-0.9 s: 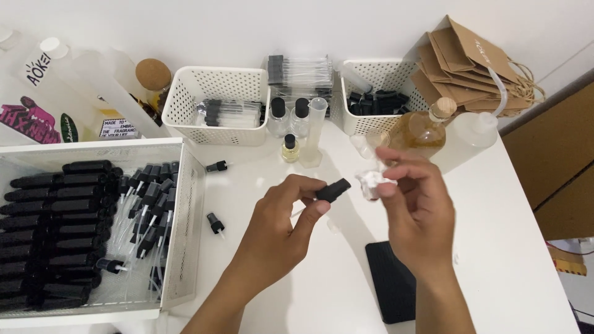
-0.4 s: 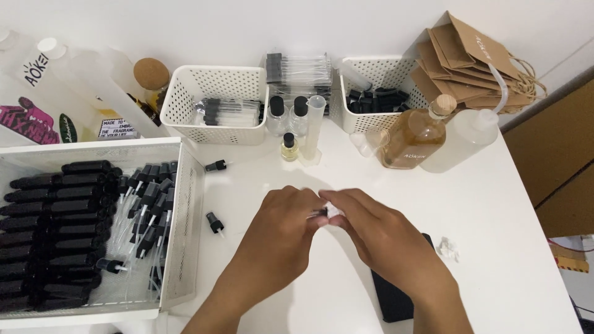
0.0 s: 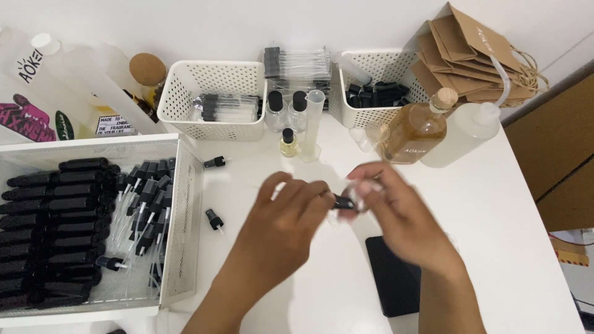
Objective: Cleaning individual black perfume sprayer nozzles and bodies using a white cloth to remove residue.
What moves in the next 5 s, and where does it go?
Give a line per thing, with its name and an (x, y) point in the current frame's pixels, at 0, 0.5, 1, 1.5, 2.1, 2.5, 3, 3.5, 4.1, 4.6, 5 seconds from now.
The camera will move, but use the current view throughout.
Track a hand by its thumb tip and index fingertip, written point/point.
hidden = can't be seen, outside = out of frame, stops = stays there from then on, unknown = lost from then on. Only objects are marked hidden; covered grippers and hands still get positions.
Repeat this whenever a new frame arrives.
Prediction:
black sprayer nozzle with dip tube: (342, 202) (302, 173) (329, 195) (330, 204) (316, 200) (110, 190) (164, 207) hidden hidden hidden hidden
black sprayer nozzle with dip tube: (214, 219) (214, 219) (214, 219) (214, 219) (214, 219) (214, 219) (214, 219) (214, 210) (288, 159) (310, 167) (257, 145)
small crumpled white cloth: (358, 194) (362, 195) (366, 197) (357, 213) (361, 214) (416, 213) (407, 219) (409, 217) (370, 177) (331, 187) (323, 194)
clear plastic sprayer cap: hidden hidden (339, 177) (329, 187) (317, 186) (109, 180) hidden hidden hidden hidden hidden
left hand: (309, 205)/(325, 203) (298, 184)/(309, 177) (333, 211)/(327, 181) (341, 225)/(323, 174) (320, 212)/(308, 173) (127, 198)/(111, 170) (165, 223)/(160, 203) (227, 230)/(217, 207) (301, 173)/(301, 156) (324, 180)/(318, 169) (268, 152)/(264, 142)
right hand: (363, 185)/(352, 180) (334, 210)/(334, 205) (344, 190)/(341, 163) (340, 212)/(337, 173) (346, 211)/(351, 163) (390, 203)/(392, 167) (380, 209)/(377, 177) (381, 209)/(376, 179) (367, 194)/(353, 155) (332, 195)/(323, 168) (324, 194)/(317, 206)

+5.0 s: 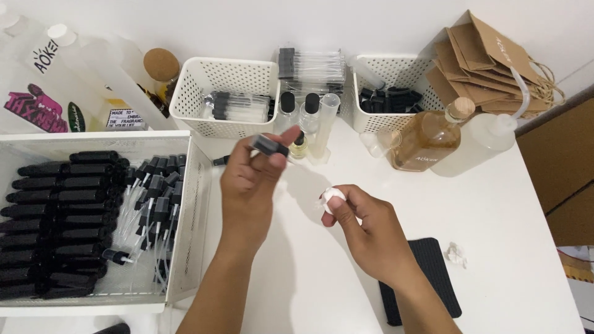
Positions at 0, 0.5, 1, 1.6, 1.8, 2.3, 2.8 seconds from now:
black sprayer nozzle with dip tube: (270, 147) (300, 164) (357, 205) (396, 302) (399, 257) (358, 214) (386, 266)
small crumpled white cloth: (332, 198) (366, 177) (383, 205) (424, 240) (442, 256) (381, 204) (431, 272)
left hand: (281, 154)/(277, 143) (309, 177)/(296, 154) (363, 207)/(351, 199) (412, 317)/(395, 320) (403, 265)/(388, 253) (367, 220)/(349, 216) (391, 283)/(380, 278)
right hand: (334, 199)/(325, 210) (368, 182)/(361, 162) (363, 193)/(366, 214) (410, 297)/(431, 319) (402, 233)/(416, 258) (363, 183)/(367, 225) (396, 241)/(422, 265)

